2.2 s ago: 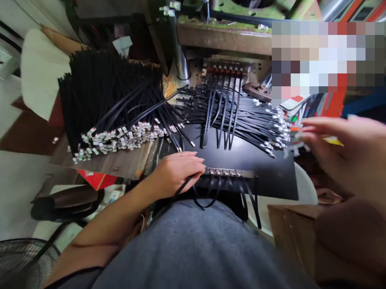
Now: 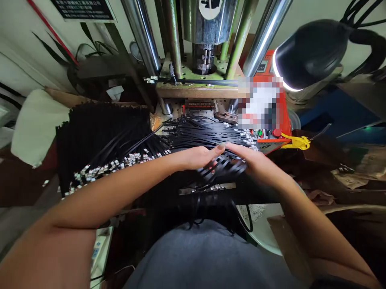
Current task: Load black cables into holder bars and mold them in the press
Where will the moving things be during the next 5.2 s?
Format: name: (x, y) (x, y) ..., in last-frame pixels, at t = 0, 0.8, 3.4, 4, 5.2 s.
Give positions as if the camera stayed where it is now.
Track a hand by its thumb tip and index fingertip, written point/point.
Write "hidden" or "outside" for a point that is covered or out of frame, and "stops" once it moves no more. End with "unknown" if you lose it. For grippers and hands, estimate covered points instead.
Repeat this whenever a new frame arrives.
slotted metal holder bar: (222, 157) (228, 161) (228, 161) (227, 165) (198, 190)
left hand: (226, 151)/(216, 171) (188, 206)/(187, 195) (162, 208)/(164, 212) (170, 174)/(162, 168) (99, 179)/(105, 169)
right hand: (236, 162)/(222, 152) (227, 183)/(218, 186) (246, 205)/(245, 207) (233, 171)/(231, 165) unknown

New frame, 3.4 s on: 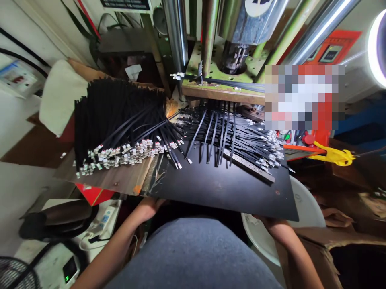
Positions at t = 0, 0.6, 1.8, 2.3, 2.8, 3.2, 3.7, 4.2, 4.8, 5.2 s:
slotted metal holder bar: (249, 165) (246, 167) (211, 190) (215, 187) (215, 190) (218, 189) (221, 188) (214, 188) stops
black cable with metal tip: hidden hidden (77, 288) (205, 241) (204, 239) (204, 239) (204, 239) (204, 239) (204, 239) hidden
left hand: (167, 195)/(168, 198) (181, 165)/(173, 156) (109, 160)/(115, 150) (208, 192)/(216, 193) (205, 194)/(214, 194) (208, 193)/(214, 191) (206, 191)/(214, 193) (203, 163)/(216, 158) (198, 190)/(205, 190) (198, 189)/(205, 191)
right hand: (255, 210)/(252, 211) (250, 174)/(249, 168) unknown

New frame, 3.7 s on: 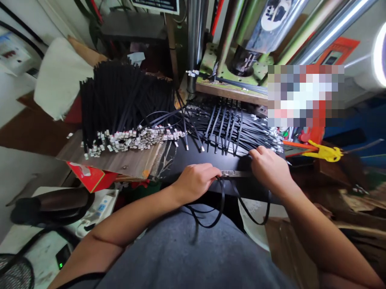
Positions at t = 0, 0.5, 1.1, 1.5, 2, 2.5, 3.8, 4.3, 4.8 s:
slotted metal holder bar: hidden hidden hidden (231, 90) (231, 90) (231, 90) hidden (249, 84) (237, 85)
slotted metal holder bar: (228, 173) (221, 174) (222, 172) (221, 172) (226, 172) (225, 172) (220, 169) stops
left hand: (213, 176)/(220, 178) (211, 150)/(223, 146) (207, 174)/(213, 174) (206, 174)/(213, 175) (220, 176)/(224, 174) (208, 172)/(213, 167) (223, 80)/(220, 77) unknown
right hand: (259, 159)/(256, 160) (261, 173)/(254, 171) (238, 176)/(237, 179) (239, 173)/(234, 178) (206, 149)/(208, 147) (360, 173)/(312, 172) unknown

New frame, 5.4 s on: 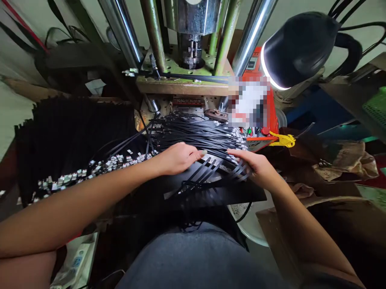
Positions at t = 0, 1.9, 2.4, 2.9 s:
bundle of molded black cables: (199, 135) (258, 157) (333, 235) hidden
left hand: (207, 155)/(200, 165) (221, 150)/(229, 133) unknown
right hand: (230, 162)/(220, 154) (268, 179)/(271, 164) (353, 231)/(358, 237) (252, 140)/(250, 131)

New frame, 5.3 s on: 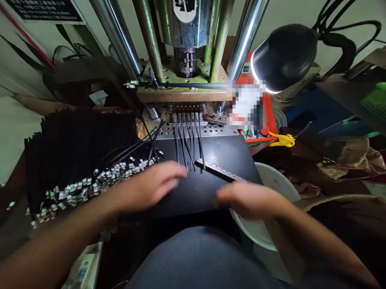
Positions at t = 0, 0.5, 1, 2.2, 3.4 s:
slotted metal holder bar: (221, 172) (221, 172) (221, 172) (203, 187) (184, 191)

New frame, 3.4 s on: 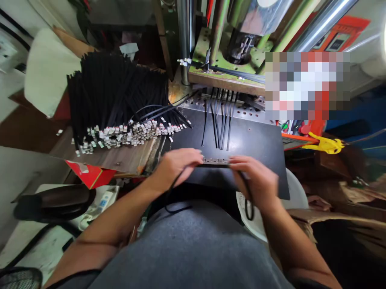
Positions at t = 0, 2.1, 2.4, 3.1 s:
black cable with metal tip: (169, 193) (199, 206) stops
black cable with metal tip: (250, 205) (236, 212) stops
black cable with metal tip: hidden (259, 137) (257, 219) hidden
right hand: (230, 169)/(226, 169) (293, 147)/(288, 146) (260, 162)/(251, 160) (251, 159)/(251, 149)

